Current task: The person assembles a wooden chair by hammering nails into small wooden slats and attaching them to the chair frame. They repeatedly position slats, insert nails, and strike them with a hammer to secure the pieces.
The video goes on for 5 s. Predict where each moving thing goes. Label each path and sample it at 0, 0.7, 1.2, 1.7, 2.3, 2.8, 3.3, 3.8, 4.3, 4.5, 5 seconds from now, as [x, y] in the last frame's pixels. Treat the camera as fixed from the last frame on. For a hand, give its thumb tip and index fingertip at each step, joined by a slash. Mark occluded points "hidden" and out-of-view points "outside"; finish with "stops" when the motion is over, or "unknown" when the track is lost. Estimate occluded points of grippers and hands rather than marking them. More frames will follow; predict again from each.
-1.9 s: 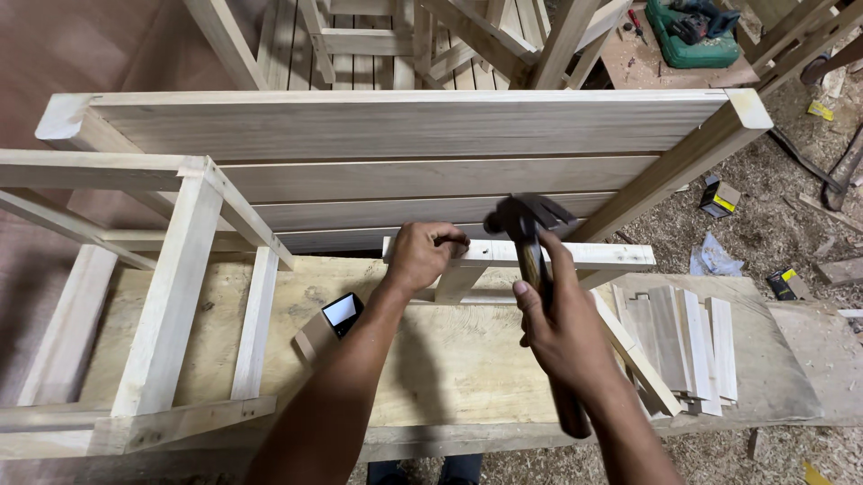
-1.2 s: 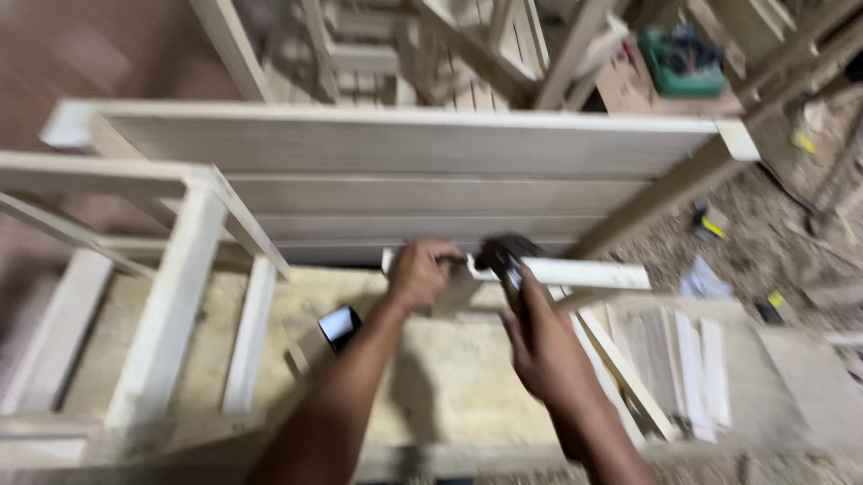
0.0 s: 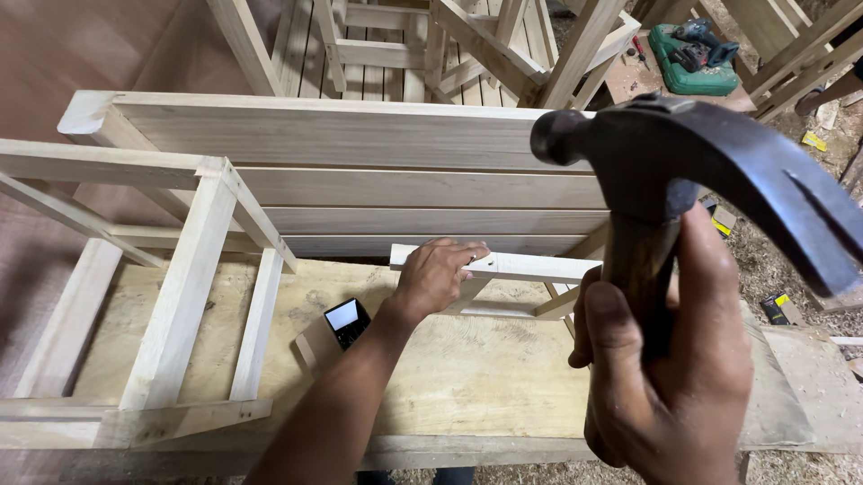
claw hammer: [647, 249] [607, 258] [538, 293] [505, 372] [514, 349] [667, 312] [541, 292] [516, 295] [803, 265] [716, 314] [559, 297]
flat wooden chair side frame: [512, 279] [514, 275] [508, 277] [514, 276] [516, 278] [518, 277] [508, 275] [532, 275] [516, 275] stops
left hand: [470, 274]/[486, 252] [455, 268]/[473, 214] [465, 258]/[469, 228] [455, 277]/[448, 243] [456, 284]/[450, 256] [455, 281]/[456, 246] [458, 277]/[456, 256] [455, 285]/[455, 250] [454, 279]/[453, 246] [454, 285]/[452, 250] [456, 281]/[451, 254]
right hand: [609, 298]/[670, 213] [578, 284]/[608, 219] [521, 310]/[544, 274] [512, 384]/[503, 370] [510, 354]/[507, 343] [586, 332]/[622, 281] [529, 308]/[541, 274] [510, 309]/[521, 289] [668, 318]/[663, 335] [620, 327]/[640, 297] [550, 328]/[554, 302]

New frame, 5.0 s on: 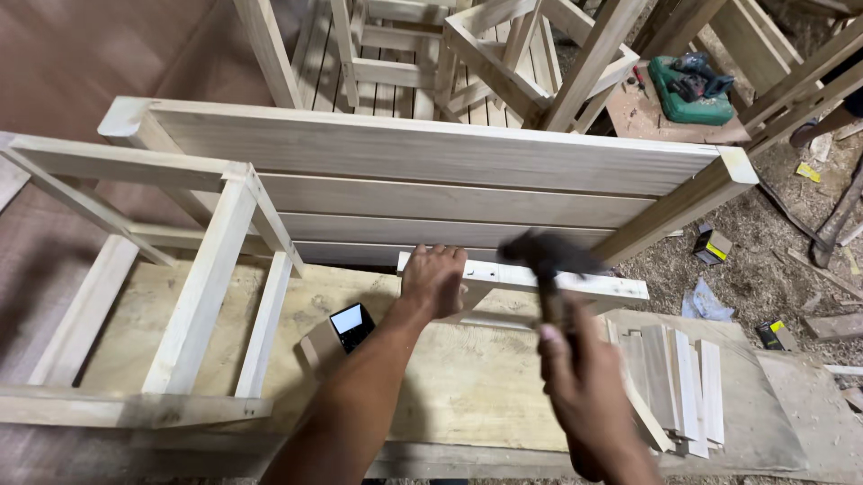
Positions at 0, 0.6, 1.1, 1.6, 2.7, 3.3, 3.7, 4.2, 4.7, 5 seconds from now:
claw hammer: [556, 307] [524, 326] [542, 309] [733, 255] [502, 306] [772, 396] [530, 337] [779, 392] [607, 301] [694, 321]
left hand: [457, 291]/[453, 264] [461, 287]/[459, 254] [459, 291]/[457, 261] [459, 287]/[455, 262] [451, 279]/[453, 227] [457, 288]/[453, 242] [457, 287]/[452, 247] [470, 293]/[462, 261] stops
right hand: [547, 337]/[551, 312] [518, 339]/[531, 321] [513, 316]/[529, 295] [625, 332]/[638, 317] [501, 332]/[507, 328] [651, 369]/[708, 346] [523, 359]/[545, 322] [688, 363]/[741, 333] [570, 343]/[584, 322] [566, 312]/[636, 273]

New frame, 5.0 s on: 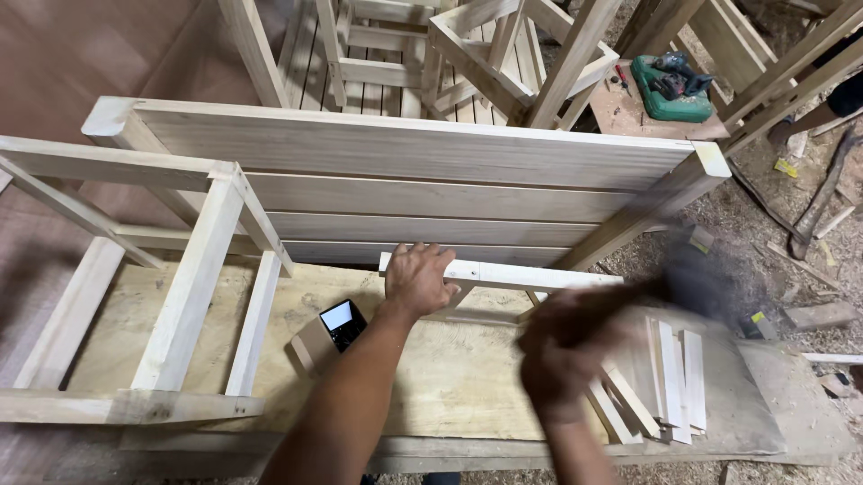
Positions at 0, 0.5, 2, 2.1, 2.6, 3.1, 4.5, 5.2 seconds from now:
claw hammer: [647, 294] [650, 252] [487, 387] [482, 386] stops
flat wooden chair side frame: [499, 286] [501, 285] [498, 291] [499, 294] [500, 299] [499, 282] [119, 234] [106, 265]
left hand: [453, 290]/[447, 259] [454, 288]/[449, 256] [446, 296]/[445, 268] [447, 299]/[456, 268] [493, 314]/[484, 282] [499, 303]/[476, 276] [10, 238]/outside [19, 254]/outside
right hand: [548, 301]/[614, 262] [595, 335]/[634, 302] [485, 414]/[498, 394] [483, 412]/[494, 394] [483, 365]/[499, 365] [524, 309]/[518, 335] [268, 237]/[297, 227] [245, 289]/[270, 283]

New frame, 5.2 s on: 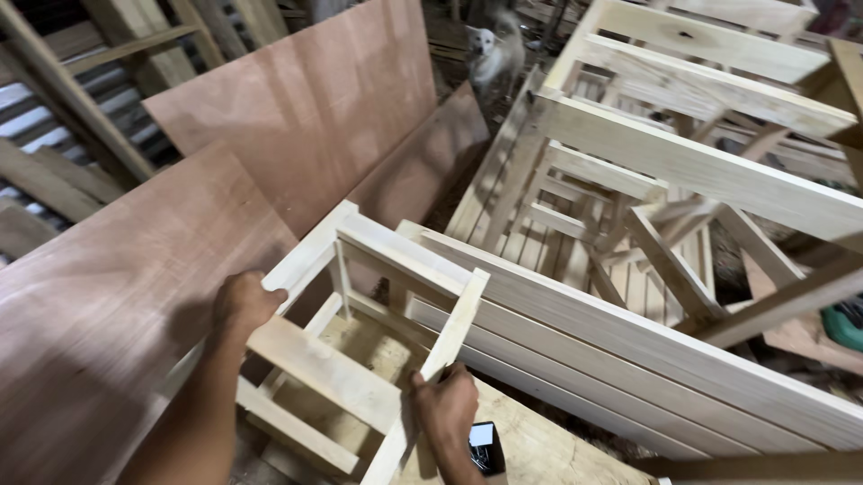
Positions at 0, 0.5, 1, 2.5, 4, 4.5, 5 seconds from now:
flat wooden chair side frame: [351, 330] [333, 351] [282, 309] stops
long narrow wooden slat: hidden hidden hidden outside [557, 459] stops
left hand: [289, 290]/[269, 283] [301, 282]/[266, 251] [537, 321]/[532, 294] outside [521, 453]/[530, 441] [477, 446]/[469, 448] [457, 446]/[456, 446]
right hand: [416, 380]/[433, 380] [421, 365]/[445, 372] [547, 401]/[578, 398] outside outside/[562, 458] [531, 474]/[533, 448] outside/[536, 461]

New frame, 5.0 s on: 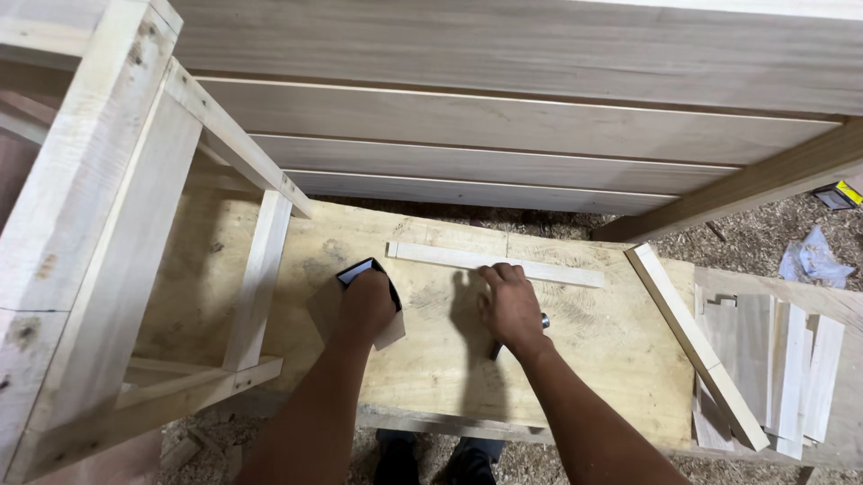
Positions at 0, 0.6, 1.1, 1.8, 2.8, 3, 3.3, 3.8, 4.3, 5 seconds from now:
claw hammer: [506, 345] [528, 369] [521, 352] [524, 349] [553, 328] [555, 328] [555, 324] [559, 318] [556, 299] [596, 297]
left hand: [387, 290]/[387, 290] [379, 294]/[377, 294] [373, 282]/[373, 286] [367, 274]/[357, 287] [486, 263]/[491, 257] [498, 259]/[498, 258] [512, 264]/[515, 257] [513, 267]/[518, 265] [511, 269]/[519, 267] [498, 278]/[516, 268]
right hand: [482, 299]/[480, 272] [505, 312]/[502, 304] [512, 347]/[521, 317] [503, 349]/[524, 335] [540, 301]/[537, 298] [544, 303]/[538, 307] [549, 306]/[537, 314] [551, 299]/[540, 313] [543, 290]/[537, 290] [581, 289]/[563, 301]

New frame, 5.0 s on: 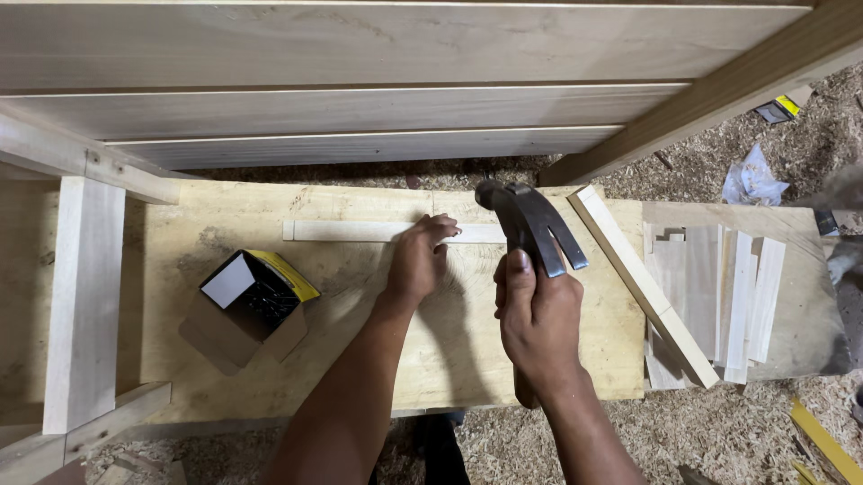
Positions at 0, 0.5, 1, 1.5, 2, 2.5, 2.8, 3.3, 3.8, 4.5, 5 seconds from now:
claw hammer: [530, 269] [524, 272] [515, 277] [498, 281] [522, 290] [502, 315] [502, 306] [543, 305] [490, 297] [359, 298] [367, 302]
long narrow wooden slat: [411, 232] [409, 231] [415, 230] [417, 231] [417, 232] [415, 232] [420, 235] [487, 248] [502, 250] stops
left hand: [436, 243]/[455, 230] [450, 243]/[455, 236] [442, 247]/[456, 229] [441, 257]/[448, 215] [433, 242]/[447, 210] [426, 240]/[435, 211] [423, 242]/[444, 225] [493, 260]/[509, 241] [421, 257]/[428, 244] [311, 293]/[313, 293] [308, 285]/[314, 287]
right hand: [516, 255]/[499, 269] [513, 272]/[499, 280] [502, 268]/[496, 260] [480, 264]/[481, 263] [504, 276]/[492, 266] [491, 299]/[485, 311] [490, 290]/[486, 294] [533, 287]/[529, 291] [469, 282]/[476, 282] [333, 290]/[352, 280] [344, 293]/[361, 285]

